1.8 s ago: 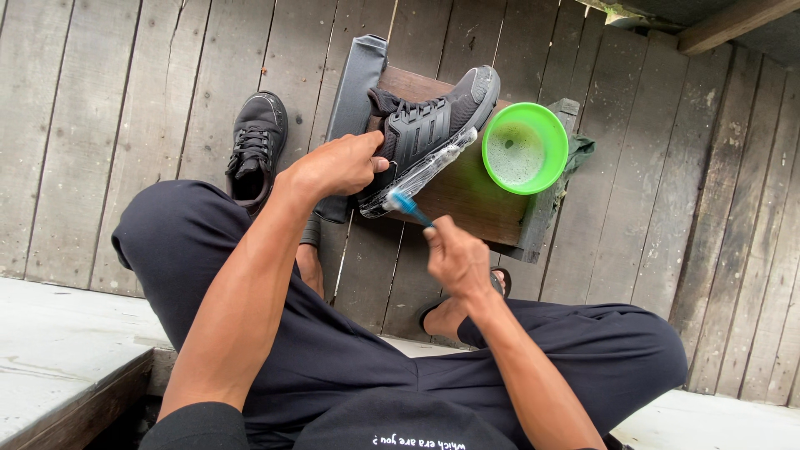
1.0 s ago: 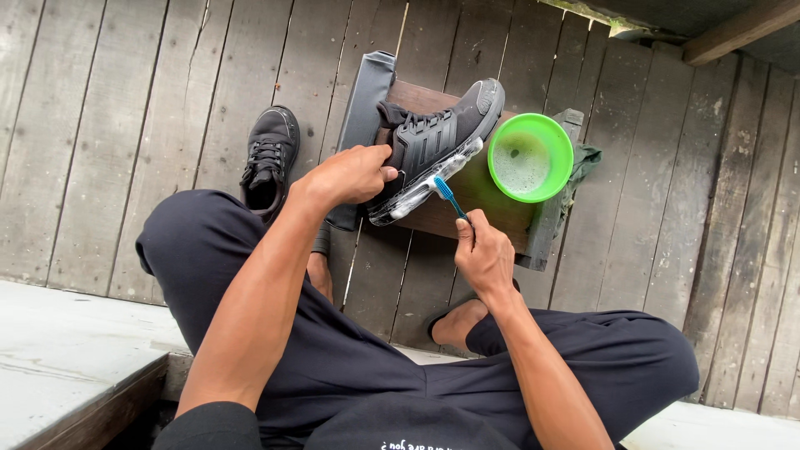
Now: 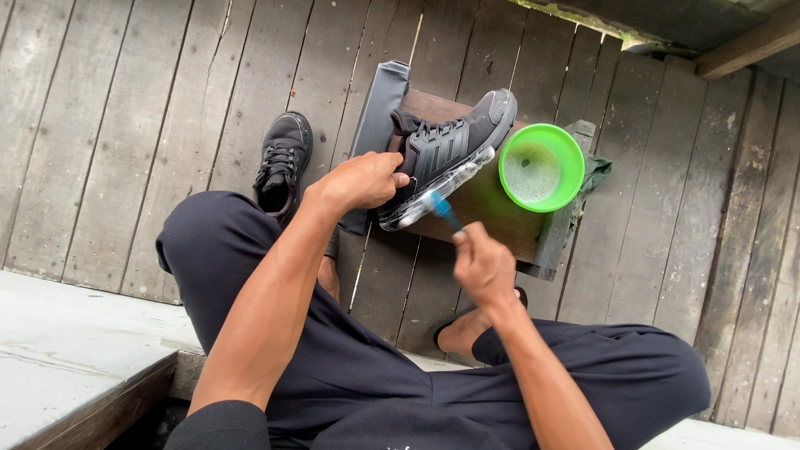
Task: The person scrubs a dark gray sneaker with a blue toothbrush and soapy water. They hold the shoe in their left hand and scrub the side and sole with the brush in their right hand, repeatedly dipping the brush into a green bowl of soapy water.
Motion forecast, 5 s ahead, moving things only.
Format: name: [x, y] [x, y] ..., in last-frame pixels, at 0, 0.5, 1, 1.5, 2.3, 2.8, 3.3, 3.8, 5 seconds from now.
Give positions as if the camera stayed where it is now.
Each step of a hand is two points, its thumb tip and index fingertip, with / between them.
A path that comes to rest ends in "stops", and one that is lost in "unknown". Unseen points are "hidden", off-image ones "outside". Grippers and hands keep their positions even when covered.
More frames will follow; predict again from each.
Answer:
dark gray sneaker: [445, 154] [445, 153] [444, 153] [447, 154] [446, 154] [445, 155] [447, 153] [444, 159] [429, 168]
blue toothbrush: [451, 219] [453, 217] [434, 230] [473, 207] [461, 209] [444, 225] [480, 199] [470, 216] [491, 195]
left hand: [407, 177]/[395, 178] [408, 179]/[395, 179] [407, 177]/[395, 179] [409, 177]/[395, 174] [404, 178]/[401, 157] [399, 179]/[397, 158] [422, 165]/[408, 155] [422, 170]/[402, 173] [409, 172]/[387, 175]
right hand: [456, 236]/[462, 242] [457, 235]/[462, 243] [441, 243]/[448, 251] [477, 222]/[481, 229] [462, 230]/[467, 235] [451, 240]/[460, 243] [483, 218]/[487, 224] [476, 231]/[486, 237] [501, 209]/[496, 222]

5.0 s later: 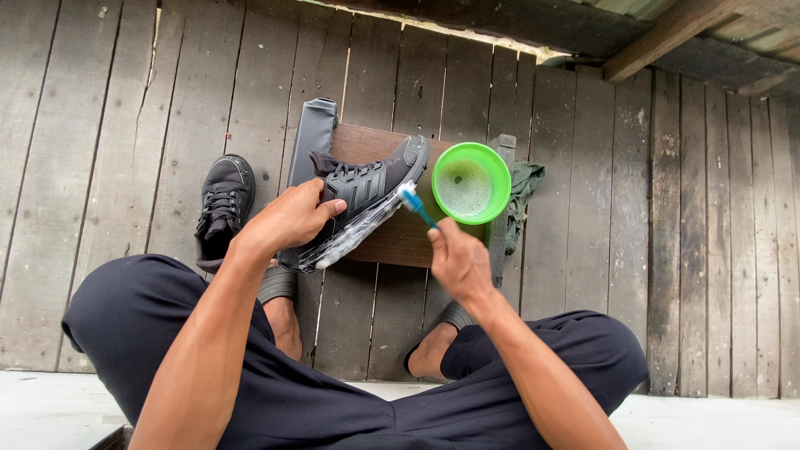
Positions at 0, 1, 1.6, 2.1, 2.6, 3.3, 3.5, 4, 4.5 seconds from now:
blue toothbrush: [425, 216] [407, 227] [408, 228] [434, 207] [411, 226] [422, 220] [418, 220] [425, 214] [418, 221]
right hand: [436, 229]/[435, 242] [414, 240]/[424, 248] [416, 243]/[426, 248] [441, 223]/[449, 229] [420, 239]/[429, 247] [426, 235]/[437, 239] [426, 235]/[434, 244] [435, 229]/[440, 238] [426, 235]/[432, 247]

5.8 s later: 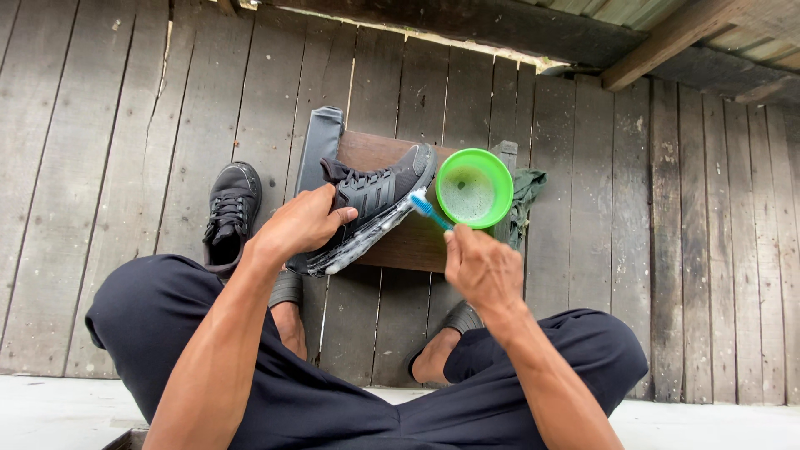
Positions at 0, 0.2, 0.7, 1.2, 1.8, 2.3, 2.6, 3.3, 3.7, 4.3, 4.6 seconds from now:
blue toothbrush: [438, 219] [432, 225] [429, 226] [427, 227] [413, 240] [432, 225] [427, 229] [421, 235] [400, 250] [417, 240] [419, 254]
left hand: [354, 210]/[332, 213] [353, 211]/[331, 213] [354, 211]/[332, 214] [353, 210]/[330, 214] [351, 211]/[330, 214] [352, 213]/[329, 213] [350, 211]/[330, 213] [351, 210]/[329, 212] [348, 206]/[331, 209] [354, 205]/[337, 214] [363, 206]/[349, 208]
right hand: [450, 238]/[459, 247] [448, 241]/[453, 252] [441, 242]/[448, 247] [435, 244]/[446, 248] [422, 256]/[433, 257] [441, 239]/[449, 245] [437, 245]/[445, 251] [429, 250]/[437, 255] [410, 265]/[420, 269] [426, 255]/[432, 260] [426, 270]/[437, 274]

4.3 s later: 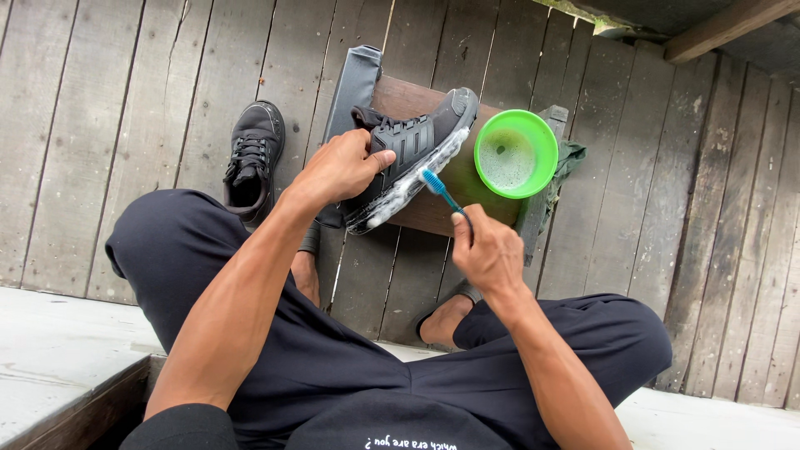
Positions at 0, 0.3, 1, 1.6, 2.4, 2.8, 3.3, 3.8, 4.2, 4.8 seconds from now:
dark gray sneaker: [408, 155] [415, 156] [409, 159] [408, 167] [414, 176] [413, 173] [412, 171] [407, 170] [404, 167] [418, 166]
blue toothbrush: [450, 200] [450, 215] [440, 214] [456, 223] [466, 236] [466, 227] [457, 244] [448, 245] [447, 239] [439, 248]
left hand: [388, 155]/[368, 164] [398, 157]/[382, 158] [385, 169]/[367, 178] [386, 200]/[387, 187] [421, 172]/[416, 175] [417, 161]/[415, 171] [421, 158]/[416, 167] stops
right hand: [458, 217]/[463, 223] [456, 233]/[466, 238] [450, 231]/[459, 237] [465, 242]/[470, 245] [475, 250]/[471, 272] [475, 241]/[475, 267] [466, 256]/[467, 275] [460, 262]/[460, 282] [458, 256]/[456, 273] [449, 261]/[452, 278]

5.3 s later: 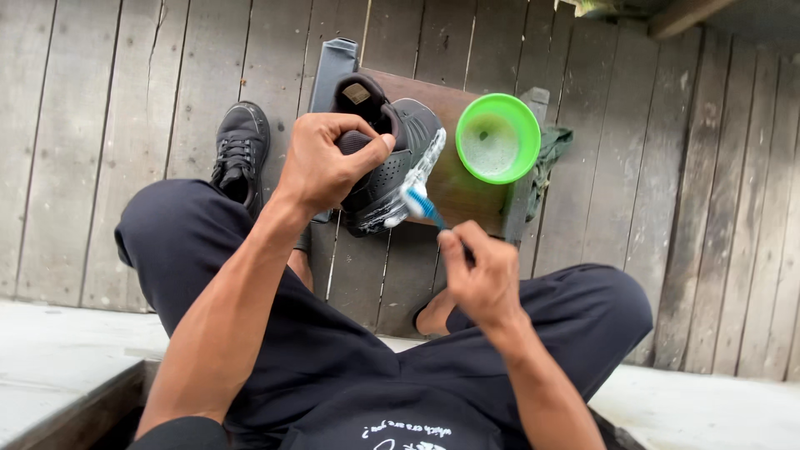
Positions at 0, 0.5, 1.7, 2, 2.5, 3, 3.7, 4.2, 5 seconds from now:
blue toothbrush: [435, 216] [433, 219] [423, 224] [424, 229] [446, 201] [428, 220] [442, 197] [420, 219] [438, 189]
left hand: [386, 143]/[384, 152] [386, 145]/[383, 155] [380, 141]/[380, 151] [385, 138]/[383, 150] [383, 137]/[380, 148] [379, 129]/[376, 141] [374, 123]/[371, 136] stops
right hand: [445, 233]/[449, 252] [443, 233]/[446, 249] [433, 239]/[436, 257] [434, 242]/[436, 261] [455, 216]/[455, 235] [434, 230]/[436, 249] [449, 213]/[448, 233] [429, 233]/[430, 253] [446, 210]/[442, 229]

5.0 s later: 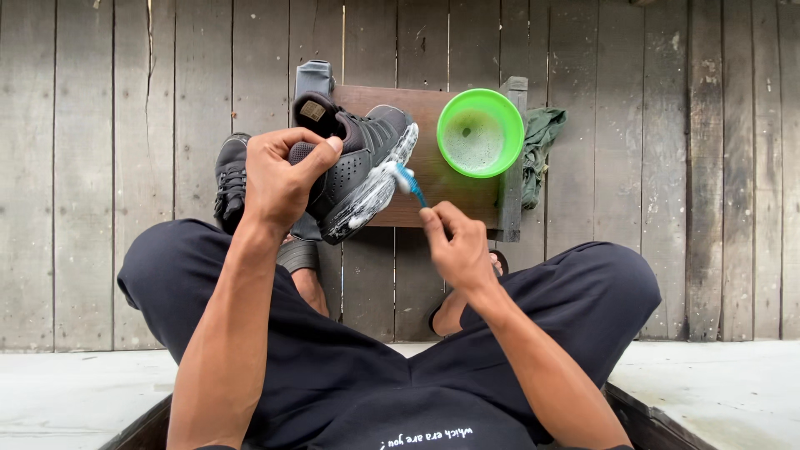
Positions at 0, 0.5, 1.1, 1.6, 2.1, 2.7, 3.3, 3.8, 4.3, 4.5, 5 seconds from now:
dark gray sneaker: [358, 166] [354, 165] [356, 167] [355, 168] [348, 166] [351, 167] [353, 167] [344, 176] [340, 182] [340, 178] [343, 172]
blue toothbrush: [416, 193] [401, 221] [406, 208] [411, 205] [403, 220] [411, 199] [414, 187] [386, 227] [395, 195] [393, 206] [393, 204]
left hand: [334, 141]/[336, 154] [336, 140]/[335, 155] [333, 139]/[332, 153] [337, 142]/[336, 155] [339, 149]/[337, 160] [337, 148]/[336, 160] [329, 144]/[328, 154] [306, 176]/[311, 185] [284, 196]/[297, 202] [292, 191]/[302, 205] [331, 198]/[326, 198]
right hand: [427, 212]/[426, 231] [413, 232]/[414, 256] [414, 221]/[417, 241] [420, 221]/[423, 239] [414, 230]/[418, 252] [418, 217]/[422, 237] [421, 204]/[422, 226] [396, 237]/[405, 248] [402, 208]/[413, 220] [399, 218]/[411, 229] [401, 215]/[412, 224]

